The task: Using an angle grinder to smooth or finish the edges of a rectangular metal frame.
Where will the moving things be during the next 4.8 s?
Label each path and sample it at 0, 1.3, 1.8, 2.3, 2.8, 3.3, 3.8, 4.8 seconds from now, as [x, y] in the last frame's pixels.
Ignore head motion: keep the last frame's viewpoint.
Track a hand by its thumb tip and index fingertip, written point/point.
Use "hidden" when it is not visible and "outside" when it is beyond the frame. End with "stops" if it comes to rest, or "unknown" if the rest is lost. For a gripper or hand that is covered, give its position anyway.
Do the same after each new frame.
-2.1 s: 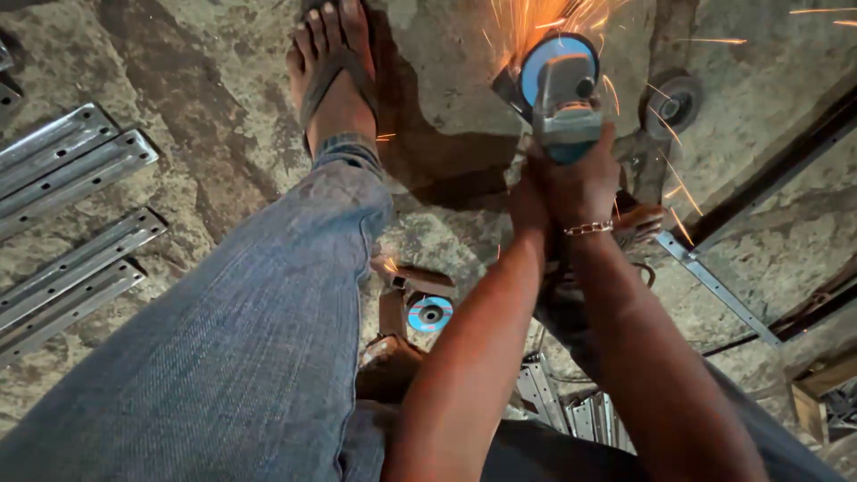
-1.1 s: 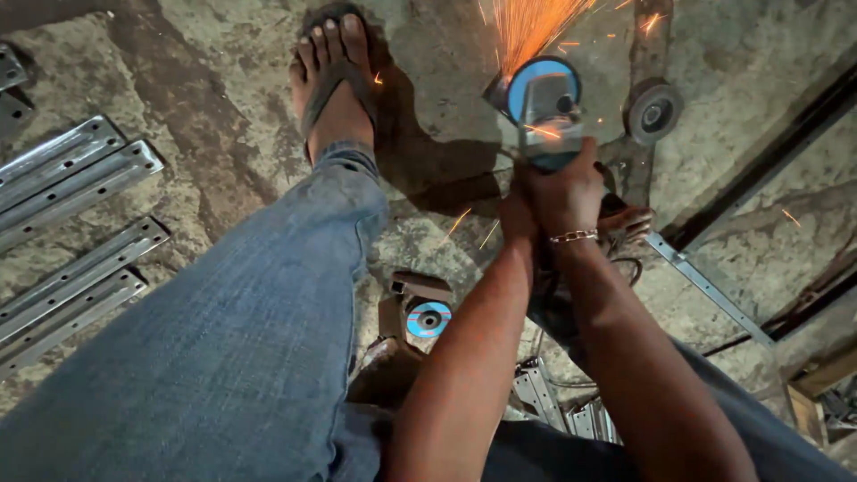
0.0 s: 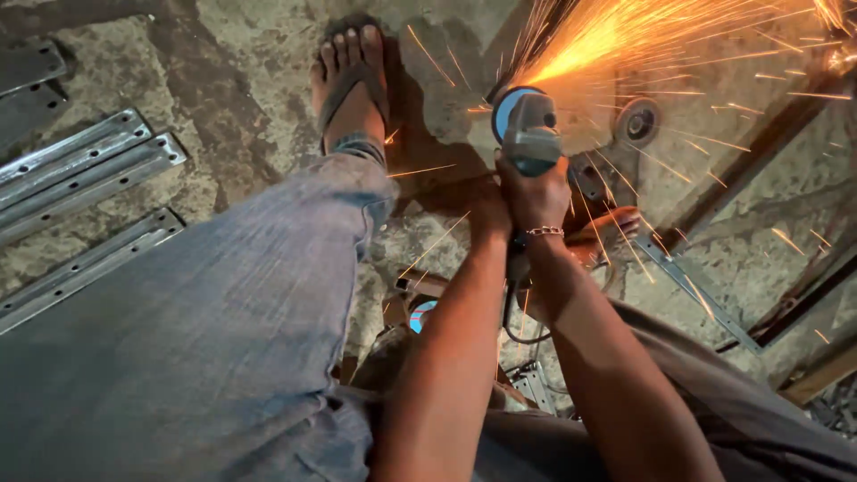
left hand: [491, 178]/[495, 175] [490, 171]/[496, 184] [486, 182]/[484, 185] [480, 174]/[477, 174] [477, 170]/[480, 186] [473, 170]/[478, 179] [479, 180]/[475, 176] [481, 166]/[477, 175]

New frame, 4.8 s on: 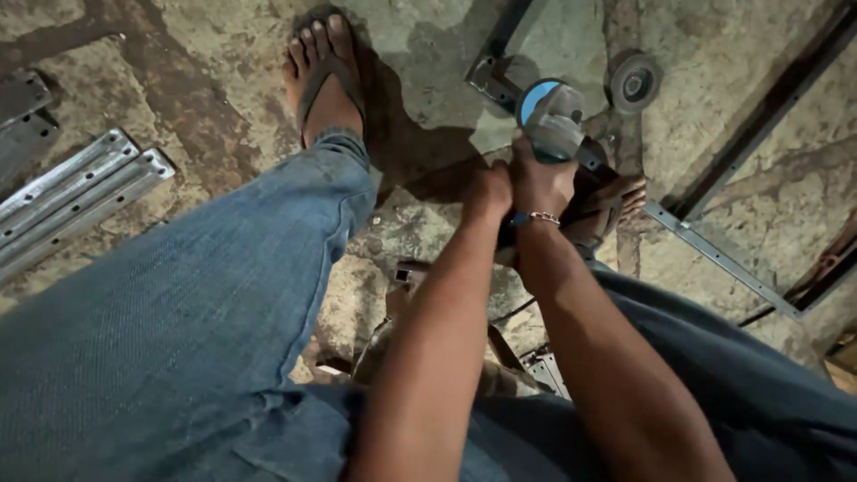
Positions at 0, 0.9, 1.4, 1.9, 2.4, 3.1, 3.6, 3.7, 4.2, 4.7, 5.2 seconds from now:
angle grinder with blue disc: [554, 125] [518, 111] [523, 109] [525, 112] [523, 124] [527, 115] [526, 100] [518, 104] [497, 107] [502, 106] [514, 123]
left hand: [501, 161]/[498, 172] [487, 157]/[503, 181] [486, 158]/[499, 162] [497, 161]/[498, 168] [499, 165]/[500, 176] [491, 159]/[503, 170] [488, 149]/[495, 171] [482, 148]/[494, 176] [472, 163]/[475, 167] [468, 157]/[483, 159] [484, 166]/[484, 163]
right hand: [518, 134]/[563, 155] [489, 134]/[537, 120] [489, 138]/[535, 135] [495, 139]/[540, 131] [494, 148]/[539, 133] [500, 139]/[544, 132] [491, 122]/[538, 128] [485, 124]/[533, 124] [468, 136]/[520, 120] [474, 141]/[509, 129] [482, 144]/[529, 135]

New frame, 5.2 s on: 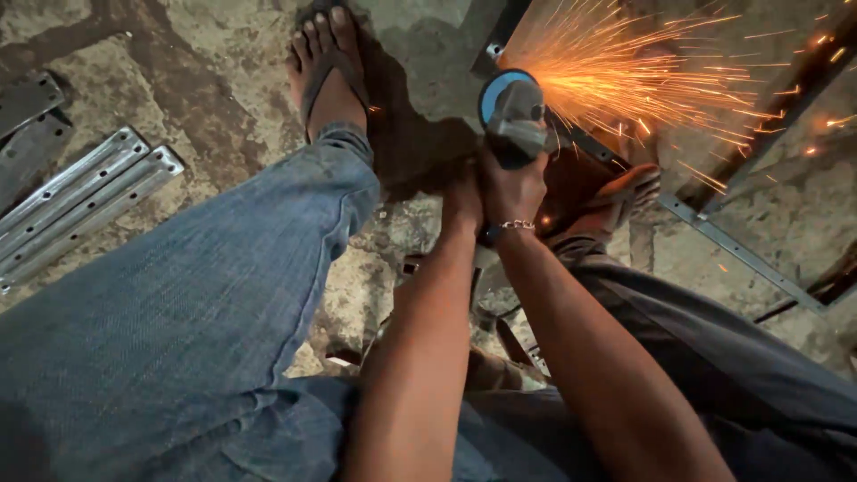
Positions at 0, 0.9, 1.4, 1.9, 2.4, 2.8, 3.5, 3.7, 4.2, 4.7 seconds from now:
angle grinder with blue disc: [516, 125] [528, 108] [497, 98] [501, 109] [503, 121] [508, 124] [504, 112] [501, 124] [498, 121] [501, 131]
left hand: [477, 162]/[478, 158] [477, 143]/[476, 160] [444, 139]/[453, 140] [459, 157]/[456, 148] [462, 152]/[459, 161] [485, 173]/[480, 182] [454, 150]/[459, 157] [456, 163]/[456, 157] [454, 170]/[453, 173] [454, 167]/[459, 168]
right hand: [480, 142]/[529, 142] [489, 120]/[533, 143] [460, 124]/[507, 133] [465, 127]/[518, 135] [467, 134]/[517, 140] [471, 144]/[519, 155] [469, 134]/[520, 139] [462, 141]/[515, 148] [462, 146]/[509, 151] [463, 148]/[511, 155]

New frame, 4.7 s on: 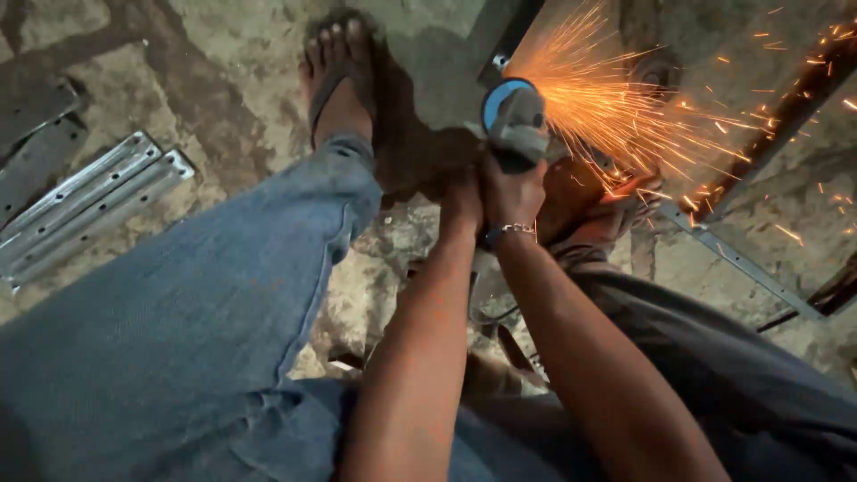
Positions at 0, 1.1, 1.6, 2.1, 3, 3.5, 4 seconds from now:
angle grinder with blue disc: [517, 127] [529, 136] [513, 128] [541, 144] [545, 149] [550, 161] [520, 130]
left hand: [470, 166]/[475, 167] [476, 174]/[469, 178] [470, 170]/[473, 174] [487, 183]/[481, 181] [496, 178]/[497, 195] [496, 181]/[491, 199] [523, 198]/[527, 196]
right hand: [481, 142]/[529, 149] [497, 151]/[538, 172] [487, 150]/[531, 160] [511, 159]/[557, 171] [512, 162]/[551, 187] [514, 165]/[549, 187] [483, 159]/[546, 149]

